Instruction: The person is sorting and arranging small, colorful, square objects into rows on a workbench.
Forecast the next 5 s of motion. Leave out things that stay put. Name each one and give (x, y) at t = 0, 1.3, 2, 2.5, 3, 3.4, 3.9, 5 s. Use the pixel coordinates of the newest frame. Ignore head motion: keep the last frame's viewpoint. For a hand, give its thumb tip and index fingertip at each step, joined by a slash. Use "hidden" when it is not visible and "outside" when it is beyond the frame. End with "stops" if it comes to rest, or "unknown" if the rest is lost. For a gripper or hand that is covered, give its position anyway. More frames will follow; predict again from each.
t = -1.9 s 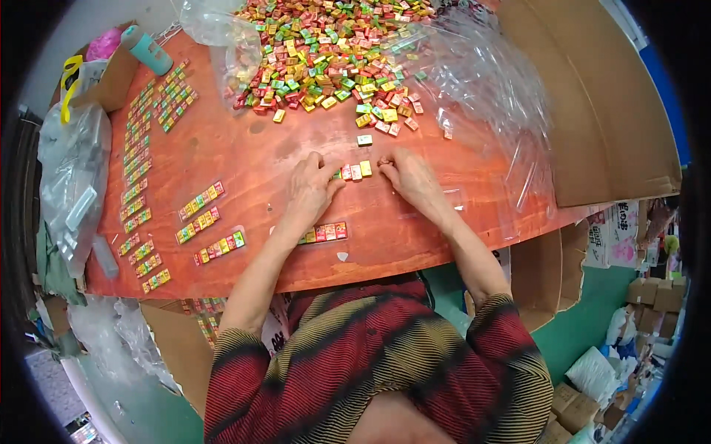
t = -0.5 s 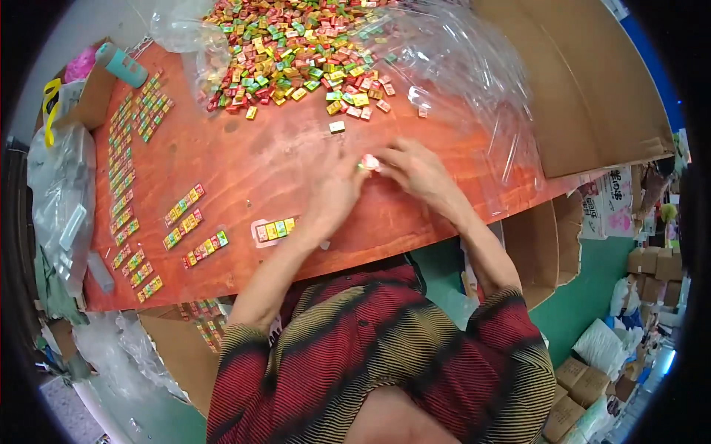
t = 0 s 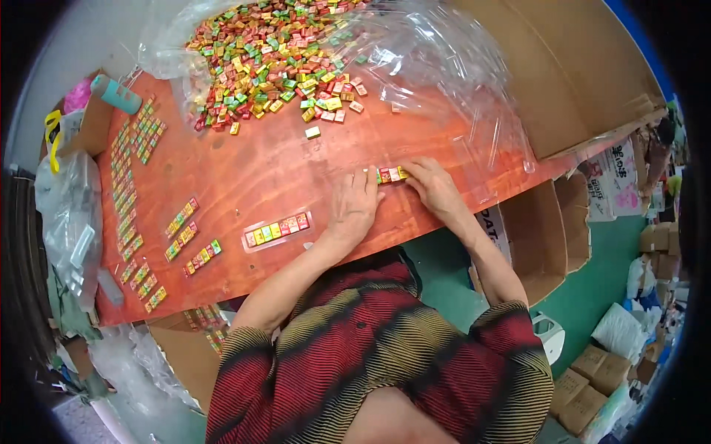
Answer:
row of colorful candies: (390, 174) (391, 177) (271, 209) (233, 173) (171, 175) (159, 168) (151, 173) (151, 173)
clear plastic tray: (392, 178) (394, 177) (278, 206) (241, 170) (178, 173) (165, 167) (156, 169) hidden
candy-filled clear tray: (278, 230) (278, 230) (273, 234) (229, 193) (171, 189) (160, 181) (152, 186) (152, 186)
candy-filled clear tray: (181, 216) (181, 216) (181, 216) (181, 216) (183, 213) (169, 190) (155, 195) (148, 210)
candy-filled clear tray: (181, 241) (181, 241) (181, 241) (181, 243) (182, 235) (164, 208) (152, 214) (132, 246)
candy-filled clear tray: (203, 256) (203, 256) (203, 256) (207, 258) (207, 244) (184, 211) (168, 218) (158, 216)
left hand: (382, 198)/(375, 170) (379, 200)/(367, 174) (306, 252)/(277, 225) (233, 243)/(201, 227) (236, 231)/(206, 213) (209, 193)/(184, 186) (188, 209)/(167, 198) (393, 212)/(397, 178)
right hand: (410, 183)/(406, 166) (417, 164)/(415, 147) (304, 191)/(303, 177) (262, 196)/(249, 167) (191, 185)/(180, 171) (180, 166)/(175, 150) (176, 182)/(170, 161) (404, 160)/(413, 138)

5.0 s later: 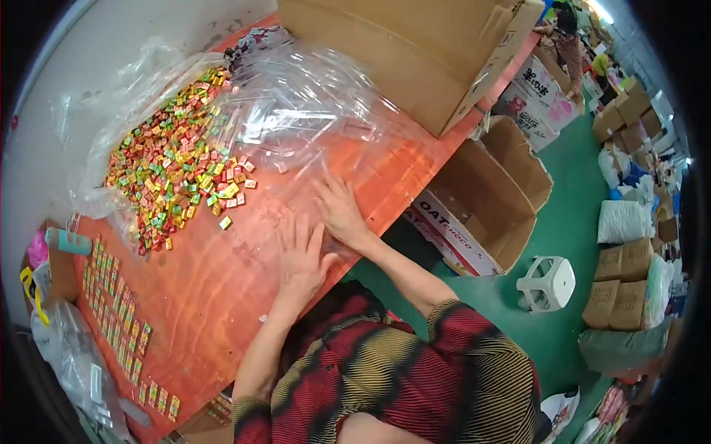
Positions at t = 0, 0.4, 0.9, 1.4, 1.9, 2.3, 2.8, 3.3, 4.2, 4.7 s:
clear plastic tray: hidden (309, 258) (275, 288) (274, 296) (279, 301) (256, 301) (232, 303) stops
clear plastic tray: (322, 183) (296, 210) (268, 238) (257, 236) (257, 236) (256, 252) (268, 256) (281, 267) stops
clear plastic tray: hidden hidden hidden hidden hidden (300, 173) (291, 159) (284, 221) (262, 225) (277, 225)
left hand: (329, 255)/(316, 225) (310, 266)/(294, 245) (275, 295)/(260, 284) (273, 303)/(258, 291) (289, 309)/(269, 295) (277, 310)/(261, 302) (272, 284)/(254, 269) (290, 282)/(282, 270) (292, 238)/(285, 224) (284, 237)/(283, 223)
right hand: (317, 206)/(318, 181) (326, 210)/(310, 197) (301, 239)/(291, 231) (415, 167)/(423, 152) (355, 209)/(349, 194) (287, 253)/(287, 250) (300, 191)/(291, 180) (289, 230)/(278, 221) (322, 193)/(311, 182) (325, 206)/(305, 197)

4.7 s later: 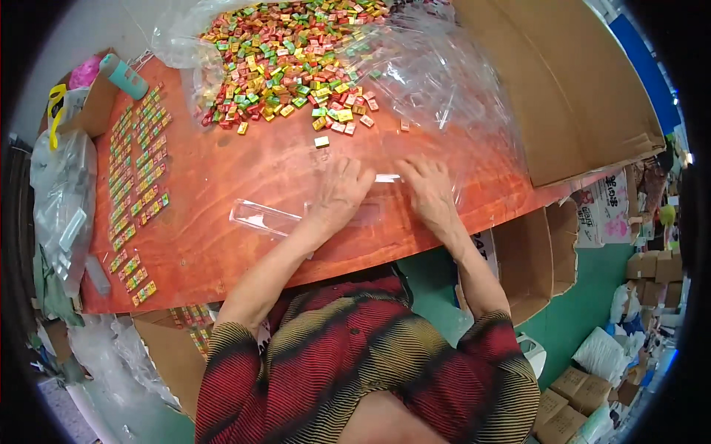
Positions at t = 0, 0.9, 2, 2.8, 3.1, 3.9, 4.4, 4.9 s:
clear plastic tray: (268, 219) (263, 232) (275, 237) (275, 237) (283, 232) (292, 239) stops
clear plastic tray: (344, 212) (341, 217) (361, 220) (363, 206) (364, 199) hidden hidden hidden
row of colorful candies: hidden hidden hidden hidden hidden (260, 188) (272, 182) (274, 181)
left hand: (362, 186)/(369, 174) (316, 237)/(289, 206) (267, 125)/(254, 104) (263, 213)/(250, 191) (299, 236)/(289, 213) (260, 196)/(259, 183) (280, 188)/(270, 176) (273, 189)/(268, 179)
right hand: (415, 181)/(404, 162) (370, 211)/(365, 188) (278, 113)/(269, 90) (310, 195)/(295, 180) (338, 200)/(329, 187) (272, 188)/(271, 184) (301, 177)/(299, 167) (290, 168)/(289, 162)

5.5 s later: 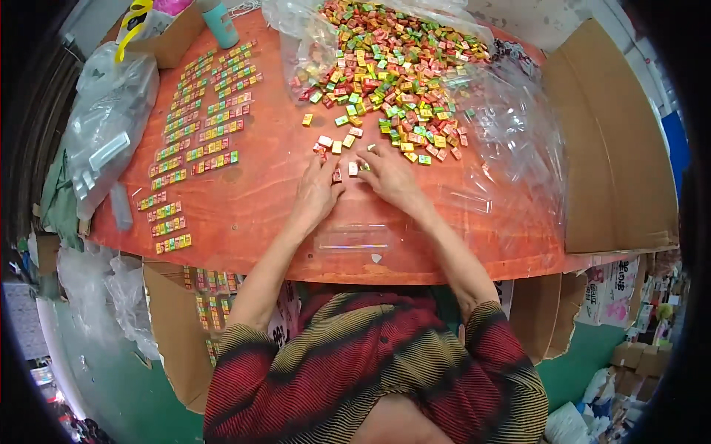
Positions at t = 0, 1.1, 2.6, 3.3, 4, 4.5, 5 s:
row of colorful candies: (349, 171) (376, 179) (387, 180) (388, 180) (361, 230) (349, 236) (343, 234)
left hand: (343, 186)/(340, 161) (373, 191)/(375, 173) (379, 190)/(381, 174) (380, 191)/(388, 171) (351, 239)/(355, 216) (347, 273)/(334, 234) (340, 266)/(316, 227)
right hand: (361, 177)/(360, 156) (394, 183)/(398, 172) (408, 164)/(416, 158) (406, 193)/(404, 172) (377, 238)/(373, 219) (366, 278)/(375, 238) (362, 279)/(374, 234)

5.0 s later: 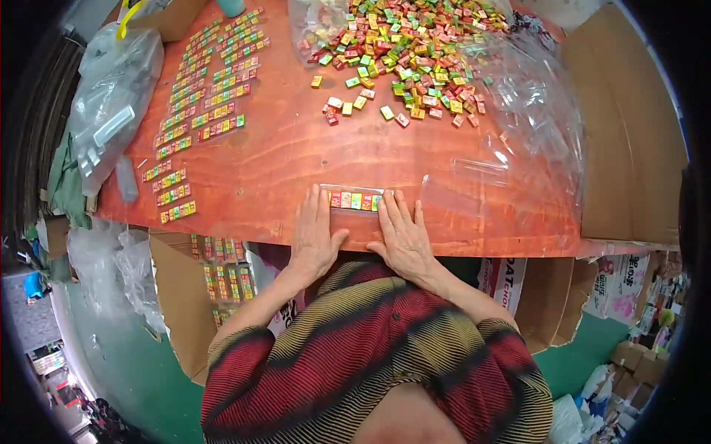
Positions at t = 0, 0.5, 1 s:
clear plastic tray: (352, 201) (355, 204) (338, 195)
row of colorful candies: (353, 201) (356, 204) (339, 196)
right hand: (371, 249)/(385, 202) (372, 249)/(385, 203) (361, 231)/(369, 191)

